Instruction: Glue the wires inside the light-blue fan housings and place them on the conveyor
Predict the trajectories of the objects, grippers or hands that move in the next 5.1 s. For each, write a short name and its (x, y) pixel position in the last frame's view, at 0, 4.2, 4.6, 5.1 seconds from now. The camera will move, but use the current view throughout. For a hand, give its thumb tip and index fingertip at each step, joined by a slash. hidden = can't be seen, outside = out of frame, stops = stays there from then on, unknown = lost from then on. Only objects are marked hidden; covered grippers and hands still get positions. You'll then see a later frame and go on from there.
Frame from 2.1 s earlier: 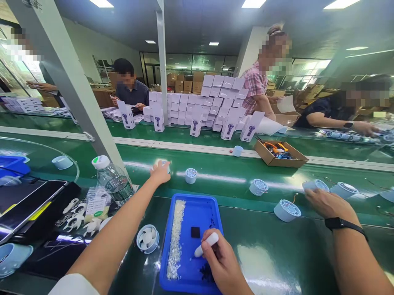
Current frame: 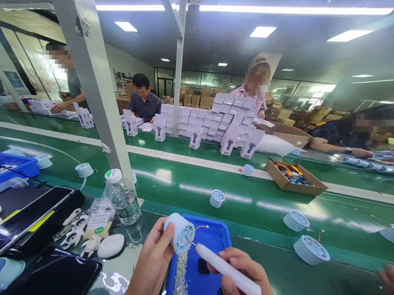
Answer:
white pen-shaped tool: hidden hidden (215, 270) (217, 282)
light-blue fan housing: (133, 177) (133, 177) (176, 184) (126, 263)
left hand: (176, 221)/(178, 223) (178, 190)/(176, 183) (177, 186)/(174, 178) (126, 254)/(125, 238)

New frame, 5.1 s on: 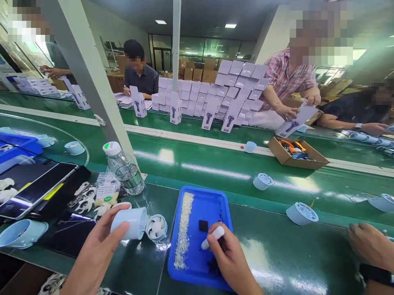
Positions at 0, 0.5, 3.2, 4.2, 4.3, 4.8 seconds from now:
white pen-shaped tool: (213, 238) (231, 245) hidden (205, 229) (204, 236) (218, 232)
light-blue fan housing: (130, 224) (130, 228) (193, 234) (192, 175) stops
light-blue fan housing: (156, 228) (156, 228) hidden (156, 229) (156, 230) (152, 220)
left hand: (129, 217)/(128, 205) (124, 219)/(121, 213) (188, 230)/(177, 217) (160, 236)/(166, 217) (157, 248)/(166, 222) (158, 225)/(154, 209)
right hand: (209, 234)/(209, 241) (226, 239)/(224, 244) (206, 241)/(196, 242) (201, 229)/(201, 234) (198, 231)/(200, 239) (215, 231)/(214, 231)

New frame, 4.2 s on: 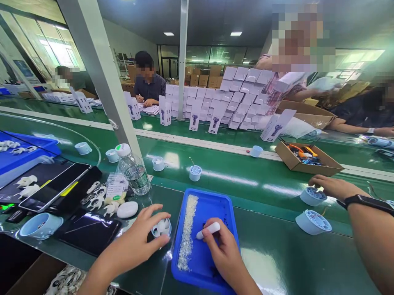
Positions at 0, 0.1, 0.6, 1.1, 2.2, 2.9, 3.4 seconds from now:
white pen-shaped tool: (209, 230) (207, 237) (222, 234) (227, 207) (237, 214) (236, 216) (238, 214)
light-blue fan housing: (161, 228) (161, 229) (158, 218) (142, 222) (141, 223) (151, 224) (153, 231)
left hand: (164, 234)/(171, 217) (162, 246)/(170, 222) (163, 223)/(159, 208) (143, 219)/(140, 207) (143, 221)/(139, 211) (143, 219)/(147, 208) (147, 222)/(149, 215)
right hand: (204, 230)/(205, 235) (202, 232)/(204, 240) (219, 233)/(218, 233) (224, 204)/(224, 204) (235, 212)/(233, 216) (234, 213)/(232, 214) (236, 210)/(233, 212)

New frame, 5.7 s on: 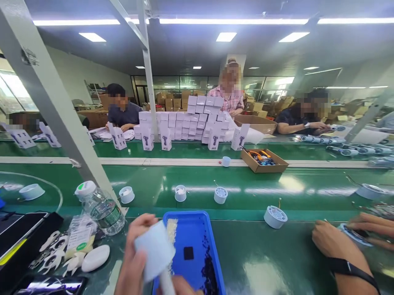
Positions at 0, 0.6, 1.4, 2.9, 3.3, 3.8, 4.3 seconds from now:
white pen-shaped tool: (166, 283) (194, 252) (190, 268) (208, 241) (203, 243) (215, 245) (215, 247)
light-blue fan housing: (155, 249) (167, 222) (180, 195) stops
light-blue fan housing: (180, 193) (185, 197) (136, 212) (135, 241) (138, 245) (131, 254) (132, 256)
left hand: (149, 233)/(155, 233) (186, 196)/(185, 189) (139, 207)/(139, 207) (138, 237)/(138, 240) (141, 241)/(141, 244) (135, 248)/(137, 249) (137, 248)/(137, 253)
right hand: (235, 247)/(224, 267) (191, 248)/(191, 248) (187, 260)/(190, 270) (208, 239)/(206, 240) (201, 242)/(200, 245) (215, 242)/(212, 241) (214, 245)/(212, 242)

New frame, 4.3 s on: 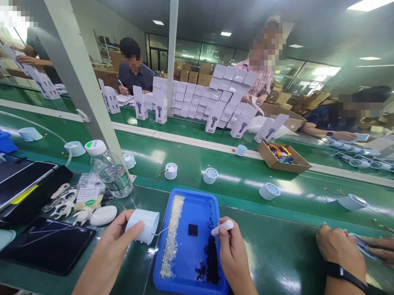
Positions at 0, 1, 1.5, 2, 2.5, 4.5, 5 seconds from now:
white pen-shaped tool: (222, 228) (216, 228) (216, 224) (221, 225) (223, 225) hidden (212, 212)
light-blue fan housing: (143, 226) (148, 221) (141, 221) (143, 220) (141, 220) hidden (197, 166)
left hand: (146, 217)/(144, 220) (151, 215)/(150, 216) (145, 214)/(143, 218) (147, 213)/(146, 215) (142, 212)/(141, 212) unknown
right hand: (222, 227)/(218, 222) (216, 225)/(212, 223) (215, 223)/(212, 223) (220, 223)/(217, 224) (222, 223)/(218, 222) (383, 234)/(354, 243) (208, 217)/(206, 210)

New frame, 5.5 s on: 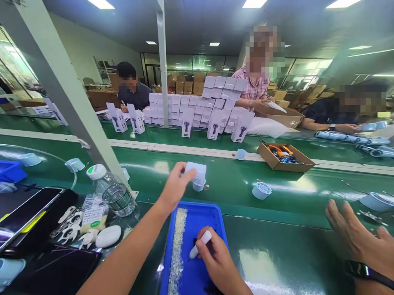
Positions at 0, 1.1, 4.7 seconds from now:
white pen-shaped tool: (200, 244) (225, 218) (190, 254)
light-blue fan housing: (196, 172) (157, 213) hidden
left hand: (193, 167)/(194, 169) (146, 210)/(148, 203) unknown
right hand: (198, 238)/(200, 249) (226, 217)/(220, 215) (234, 233)/(226, 230)

